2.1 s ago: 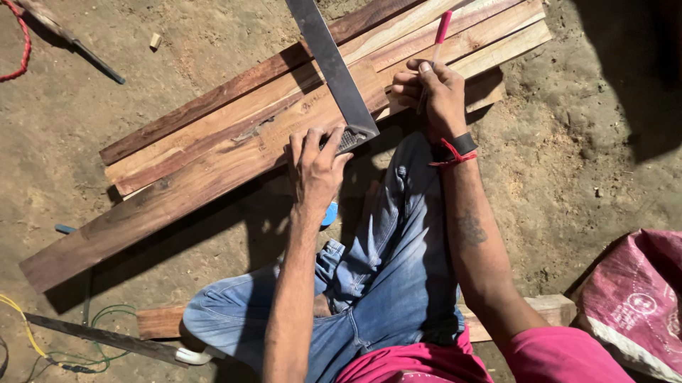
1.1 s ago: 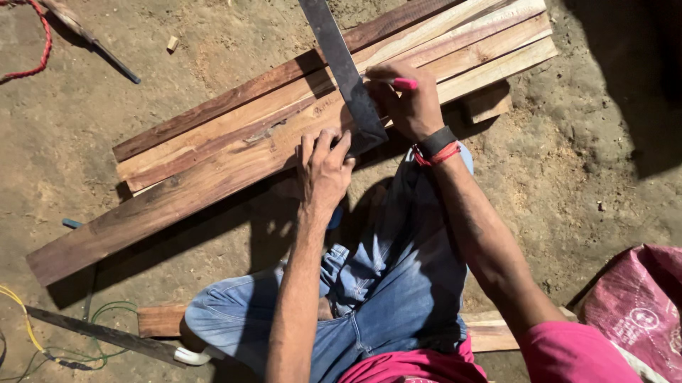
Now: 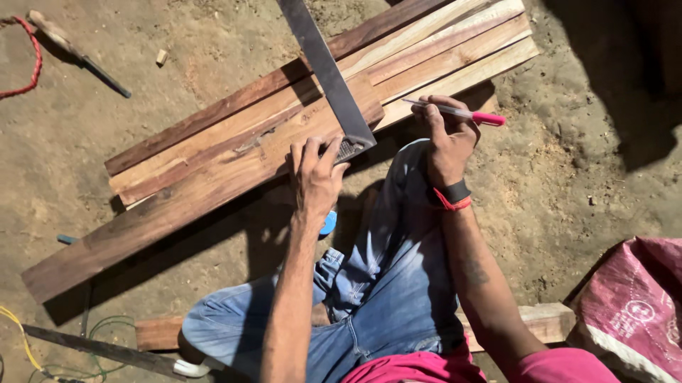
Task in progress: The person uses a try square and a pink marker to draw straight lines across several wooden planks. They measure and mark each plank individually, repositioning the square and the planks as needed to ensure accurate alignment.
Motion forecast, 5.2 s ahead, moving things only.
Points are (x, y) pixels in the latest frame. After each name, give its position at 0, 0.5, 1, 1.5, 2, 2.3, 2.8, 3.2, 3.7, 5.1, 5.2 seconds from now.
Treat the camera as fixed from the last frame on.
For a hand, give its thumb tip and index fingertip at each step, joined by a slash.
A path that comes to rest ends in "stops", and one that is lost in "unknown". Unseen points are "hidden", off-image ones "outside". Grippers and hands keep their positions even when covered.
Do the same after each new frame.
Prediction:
metal try square: (326, 72) (334, 66) (334, 68) (335, 63) (335, 62) (336, 63) (291, 96) (233, 268) (232, 250) (242, 167) (267, 109)
pink marker pen: (456, 111) (455, 110) (454, 111) (391, 74) (424, 102) (391, 92) (430, 84) (195, 187) (250, 128) (491, 33) (437, 61)
long wooden plank: (209, 185) (209, 185) (209, 185) (209, 185) (209, 185) (209, 185) (209, 185) (234, 168) (290, 124) (271, 129) (233, 150)
left hand: (346, 166)/(341, 137) (352, 162)/(348, 132) (351, 164)/(347, 134) (352, 162)/(349, 136) (350, 159)/(352, 129) (348, 161)/(351, 134) (331, 187)/(316, 164) (301, 261)/(275, 261) (298, 248)/(274, 248) (310, 237)/(288, 218) (315, 206)/(304, 179)
right hand: (432, 108)/(434, 98) (431, 106)/(434, 97) (429, 108)/(431, 99) (368, 81)/(367, 68) (403, 105)/(392, 96) (367, 90)/(365, 79) (422, 108)/(420, 102) (224, 203)/(185, 167) (275, 149)/(243, 115) (487, 38)/(478, 35) (438, 65)/(430, 60)

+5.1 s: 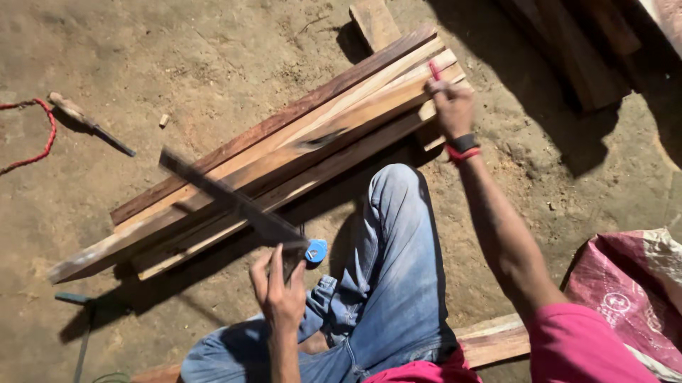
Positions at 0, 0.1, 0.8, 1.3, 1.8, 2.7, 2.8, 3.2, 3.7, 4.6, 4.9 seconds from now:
metal try square: (237, 204) (257, 152) (306, 100) (305, 103) (306, 105) (308, 107) (308, 108) (308, 108) stops
pink marker pen: (438, 79) (398, 103) (379, 118) (381, 120) (381, 120) (382, 120) (382, 120) (383, 119) (404, 107) (365, 141) (377, 141)
long wooden plank: (261, 172) (228, 193) (216, 204) (218, 205) (218, 207) (218, 206) (217, 208) (216, 207) (218, 199) (212, 201) (211, 203)
left hand: (303, 265)/(281, 247) (305, 235)/(293, 209) (316, 182)/(314, 153) (317, 184)/(314, 154) (318, 183)/(315, 154) (316, 185)/(314, 156) (318, 183)/(314, 154) (318, 183)/(315, 154) stops
right hand: (435, 83)/(428, 81) (399, 107)/(393, 104) (374, 120)/(372, 123) (373, 122)/(371, 123) (374, 122)/(372, 126) (374, 121)/(372, 124) (374, 123)/(373, 124) (375, 122)/(374, 126) (394, 113)/(387, 113) (351, 143)/(339, 126) (355, 143)/(350, 134)

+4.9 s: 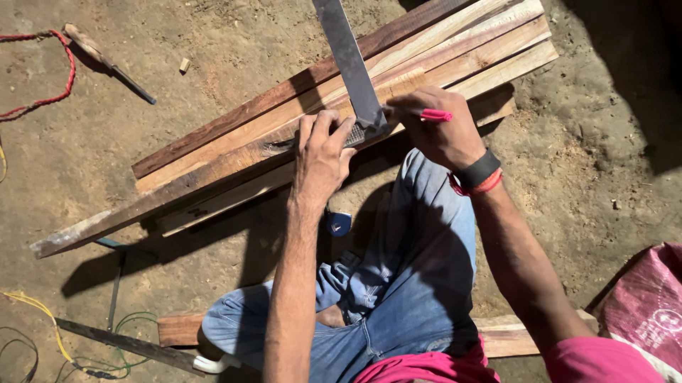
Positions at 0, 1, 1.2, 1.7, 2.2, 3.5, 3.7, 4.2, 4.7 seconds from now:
metal try square: (348, 57) (347, 59) (354, 55) (361, 54) (364, 55) (370, 54) (368, 49) (369, 43) (320, 41)
pink marker pen: (424, 113) (461, 150) (462, 151) (461, 151) (460, 151) (429, 103) (448, 118) (452, 114) (473, 51)
long wooden plank: (232, 167) (237, 167) (237, 165) (239, 164) (241, 163) (238, 163) (230, 165) (228, 170) (217, 179)
left hand: (354, 153)/(353, 118) (351, 150)/(352, 119) (357, 150)/(358, 117) (364, 148)/(365, 115) (364, 148)/(366, 115) (371, 145)/(374, 108) (370, 146)/(374, 110) (376, 144)/(378, 108) (370, 114)/(344, 90)
right hand: (397, 113)/(392, 102) (442, 139)/(441, 127) (442, 139)/(442, 127) (440, 138)/(440, 126) (439, 138)/(438, 127) (407, 97)/(404, 78) (424, 120)/(417, 107) (425, 113)/(420, 97) (452, 81)/(441, 73)

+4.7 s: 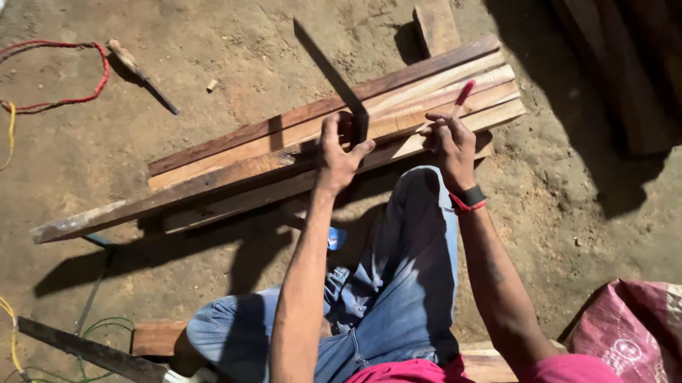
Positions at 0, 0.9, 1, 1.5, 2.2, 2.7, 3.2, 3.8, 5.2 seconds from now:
metal try square: (336, 80) (294, 180) (292, 189) (501, 125) (499, 115) (274, 108) (266, 124) (268, 126) (260, 126)
pink marker pen: (459, 103) (312, 225) (292, 235) (200, 174) (374, 125) (279, 274) (280, 273) (280, 273) (240, 186)
long wooden plank: (237, 177) (237, 177) (237, 177) (249, 167) (406, 114) stops
left hand: (372, 143)/(351, 121) (320, 228)/(323, 213) (296, 233)/(307, 224) (186, 169)/(188, 172) (365, 123)/(363, 115) (286, 264)/(292, 251) (288, 263)/(295, 252) (288, 263)/(295, 254) (252, 168)/(255, 167)
right hand: (442, 125)/(433, 118) (338, 248)/(335, 243) (336, 257)/(333, 255) (447, 207)/(447, 203) (442, 185)/(453, 162) (330, 168)/(313, 140) (324, 173)/(307, 152) stops

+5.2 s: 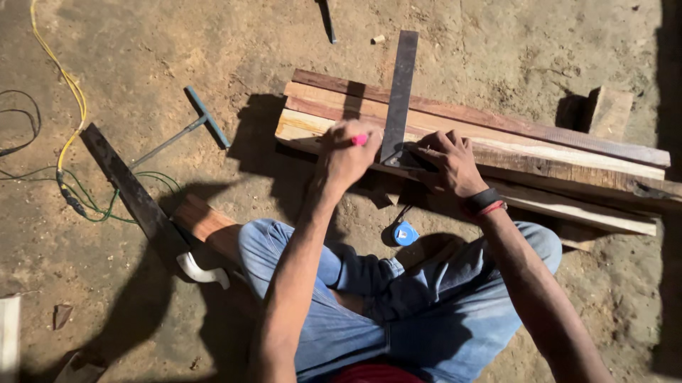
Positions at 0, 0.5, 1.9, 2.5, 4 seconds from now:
metal try square: (399, 101) (400, 101) (385, 96) stops
pink marker pen: (355, 140) (356, 164) (327, 239) stops
left hand: (377, 131)/(378, 132) (377, 152)/(376, 156) (337, 226)/(335, 220) stops

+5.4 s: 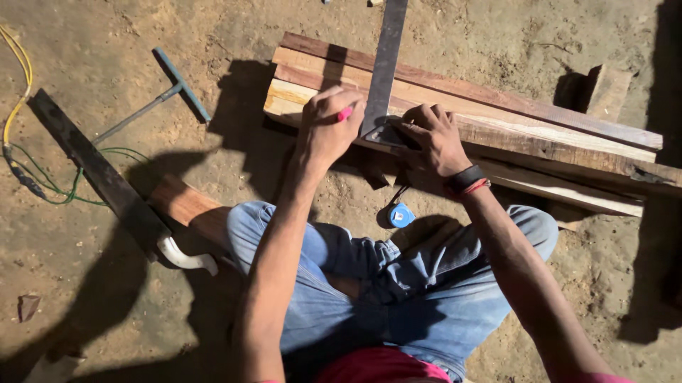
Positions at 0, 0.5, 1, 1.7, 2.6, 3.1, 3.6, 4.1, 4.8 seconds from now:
metal try square: (384, 69) (379, 73) (283, 214) (335, 247) stops
pink marker pen: (342, 115) (325, 158) (339, 253) (350, 227) (351, 175) (349, 164) (355, 141) (345, 148) (356, 109)
long wooden plank: (522, 147) (522, 147) (522, 147) (495, 175) (456, 195) (459, 183) (462, 186) (472, 185) (472, 185)
left hand: (362, 103)/(359, 102) (344, 156)/(342, 140) (351, 261)/(353, 234) (363, 225)/(362, 207) (359, 184)/(368, 162) (365, 170)/(363, 154) (375, 127)/(380, 121) (362, 134)/(365, 127) (382, 100)/(380, 95)
right hand: (399, 152)/(397, 123) (397, 163)/(394, 134) (409, 228)/(385, 220) (490, 152)/(497, 154) (486, 217)/(485, 193) (483, 189)/(482, 148) (458, 205)/(475, 151) (475, 128)/(505, 90) (451, 123)/(477, 119)

